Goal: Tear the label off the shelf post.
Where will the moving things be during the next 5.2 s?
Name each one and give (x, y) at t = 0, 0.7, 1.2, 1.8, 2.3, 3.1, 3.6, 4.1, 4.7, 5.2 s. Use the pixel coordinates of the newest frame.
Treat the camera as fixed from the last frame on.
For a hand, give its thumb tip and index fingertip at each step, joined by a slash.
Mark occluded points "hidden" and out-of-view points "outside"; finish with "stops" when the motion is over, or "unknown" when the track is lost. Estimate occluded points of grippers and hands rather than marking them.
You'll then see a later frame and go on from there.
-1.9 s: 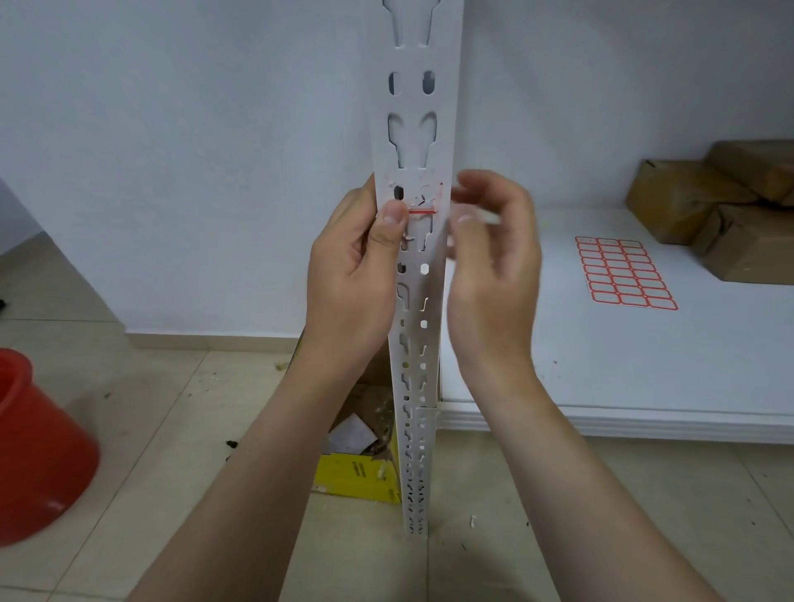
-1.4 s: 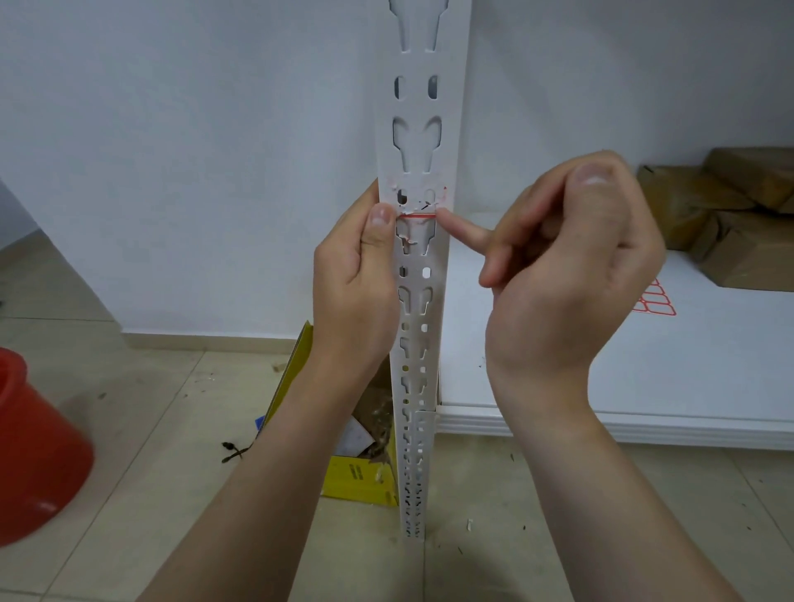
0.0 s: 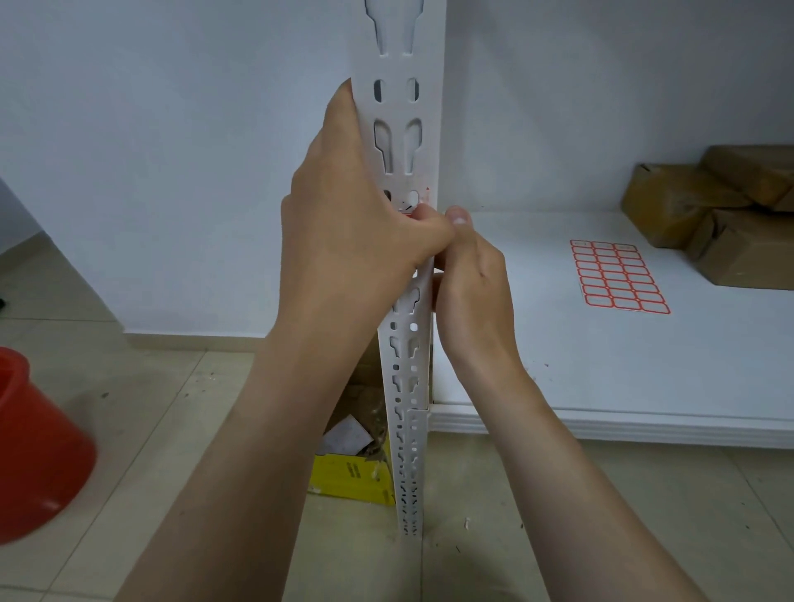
left hand: (446, 202)/(388, 107) (469, 198)/(380, 104) (398, 189)/(374, 103) (424, 199)/(394, 113) (436, 213)/(403, 134) (409, 191)/(373, 119) (393, 213)/(353, 122) (377, 198)/(363, 159) (366, 159)/(415, 194) (375, 190)/(406, 207)
right hand: (456, 214)/(410, 258) (457, 221)/(411, 252) (453, 217)/(413, 261) (451, 215)/(408, 251) (436, 224)/(401, 237) (436, 212)/(397, 221) (433, 212)/(398, 228) stops

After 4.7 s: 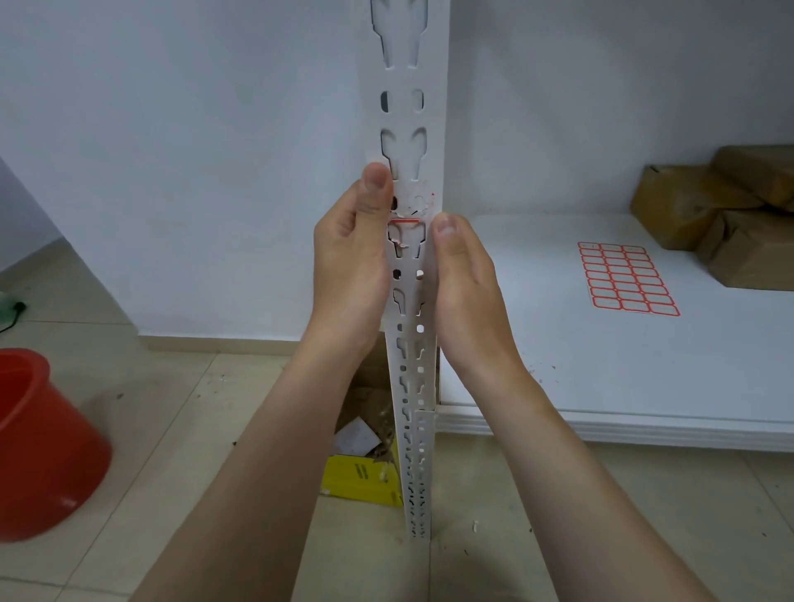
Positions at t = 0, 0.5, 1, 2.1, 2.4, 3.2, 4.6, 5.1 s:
left hand: (374, 166)/(421, 200) (382, 196)/(412, 212) (376, 166)/(420, 195) (381, 228)/(410, 206) (416, 210)/(419, 195) (419, 199)/(413, 208) (390, 210)/(410, 187) (390, 213)/(412, 185)

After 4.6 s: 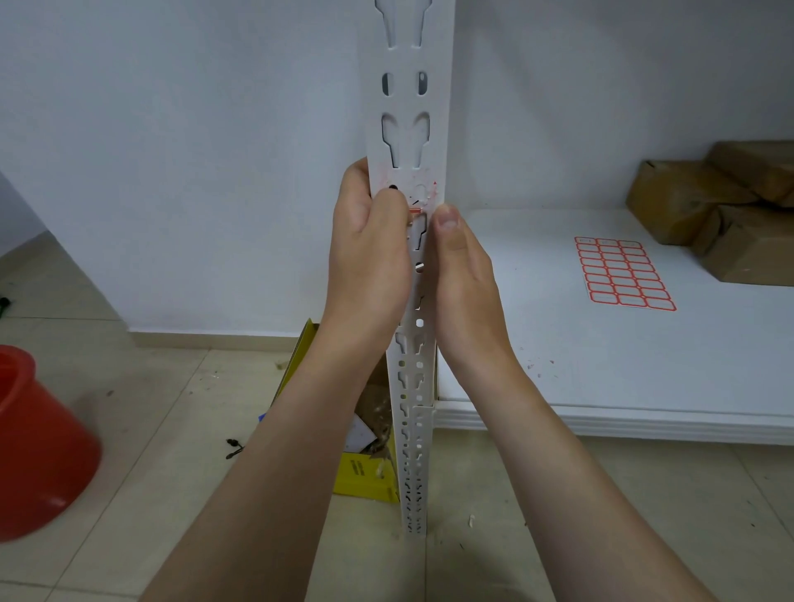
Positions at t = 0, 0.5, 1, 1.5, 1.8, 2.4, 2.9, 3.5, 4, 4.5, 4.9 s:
torn red-edged white label: (416, 207) (417, 208) (398, 210) (399, 207) (401, 207) (402, 208) (404, 209) (400, 210) (403, 210) (412, 210) (419, 210)
left hand: (390, 201)/(412, 176) (390, 204)/(413, 175) (379, 218)/(413, 174) (386, 220)/(412, 176) (387, 219)/(412, 180) (391, 218)/(415, 180) (378, 170)/(389, 175) (381, 190)/(410, 176) (388, 217)/(413, 178) (399, 199)/(400, 167) (397, 209)/(404, 170)
right hand: (440, 205)/(395, 221) (440, 202)/(393, 221) (410, 203)/(404, 193) (405, 192)/(392, 188) (404, 193)/(394, 193) (406, 207)/(394, 193) (412, 215)/(418, 213) (414, 206)/(412, 210) (399, 222)/(403, 227) (463, 206)/(450, 194) (467, 210)/(438, 211)

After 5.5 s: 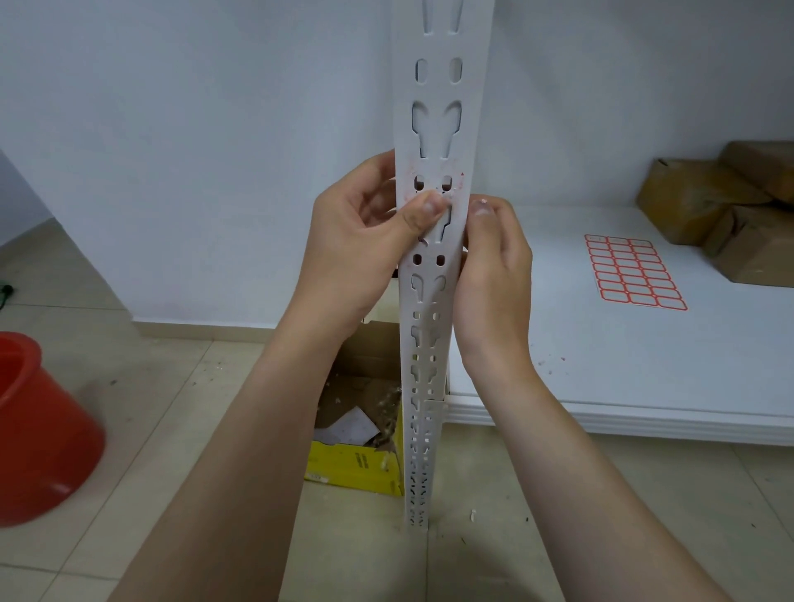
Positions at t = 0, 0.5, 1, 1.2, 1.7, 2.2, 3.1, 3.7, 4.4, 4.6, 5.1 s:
left hand: (434, 191)/(430, 159) (435, 191)/(440, 169) (408, 201)/(414, 158) (419, 200)/(428, 169) (412, 208)/(432, 172) (419, 202)/(434, 171) (410, 214)/(431, 180) (414, 197)/(432, 178) (418, 199)/(432, 179) (414, 214)/(432, 180) (412, 206)/(433, 180)
right hand: (475, 208)/(439, 217) (484, 208)/(440, 221) (487, 205)/(433, 220) (482, 208)/(433, 225) (470, 205)/(439, 230) (469, 209)/(444, 233) (467, 204)/(436, 226) (468, 202)/(434, 218) (469, 202)/(433, 220) stops

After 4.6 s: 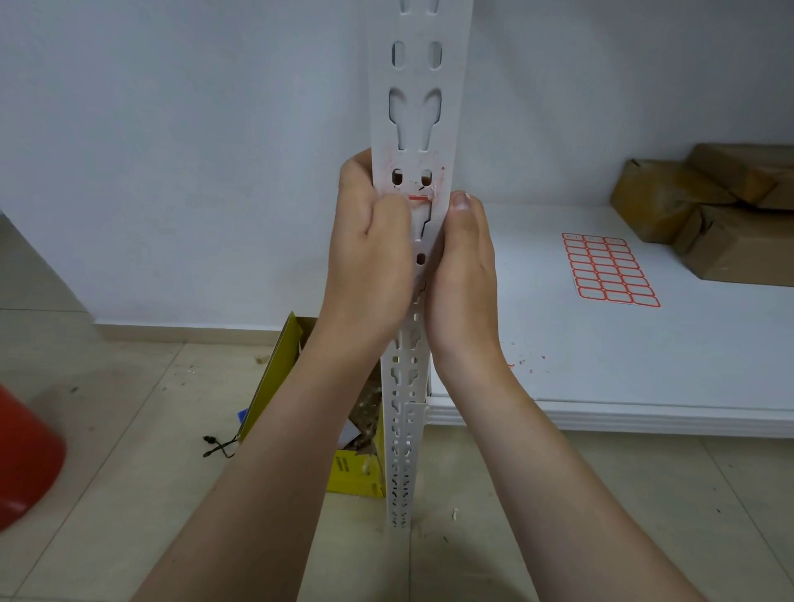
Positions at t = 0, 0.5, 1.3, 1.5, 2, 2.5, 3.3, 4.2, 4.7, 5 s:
left hand: (393, 211)/(411, 175) (391, 203)/(413, 175) (310, 202)/(345, 189) (313, 184)/(334, 164) (349, 183)/(355, 175) (319, 159)/(345, 203) (411, 198)/(418, 174) (402, 202)/(419, 179) (408, 196)/(424, 183) (394, 209)/(420, 174)
right hand: (448, 201)/(412, 219) (445, 207)/(411, 223) (455, 206)/(414, 224) (460, 209)/(421, 236) (378, 175)/(404, 174) (420, 211)/(425, 169) (474, 206)/(403, 222) (451, 193)/(402, 202) (453, 198)/(413, 202) (455, 202)/(416, 199)

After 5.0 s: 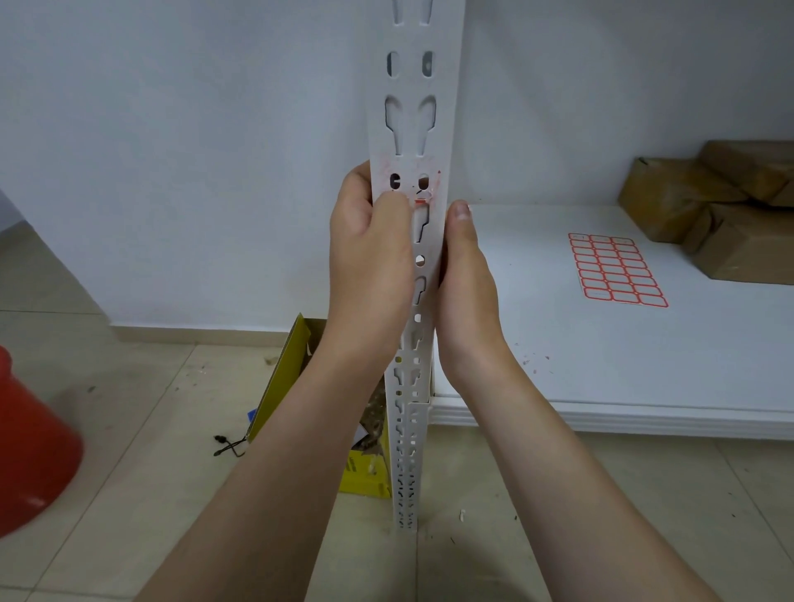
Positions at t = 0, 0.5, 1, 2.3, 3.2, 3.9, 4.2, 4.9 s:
left hand: (393, 212)/(419, 177) (403, 206)/(418, 193) (420, 200)/(422, 182) (423, 191)/(418, 201) (424, 195)/(420, 193) (417, 194)/(415, 188) (399, 196)/(411, 178) (418, 194)/(426, 198)

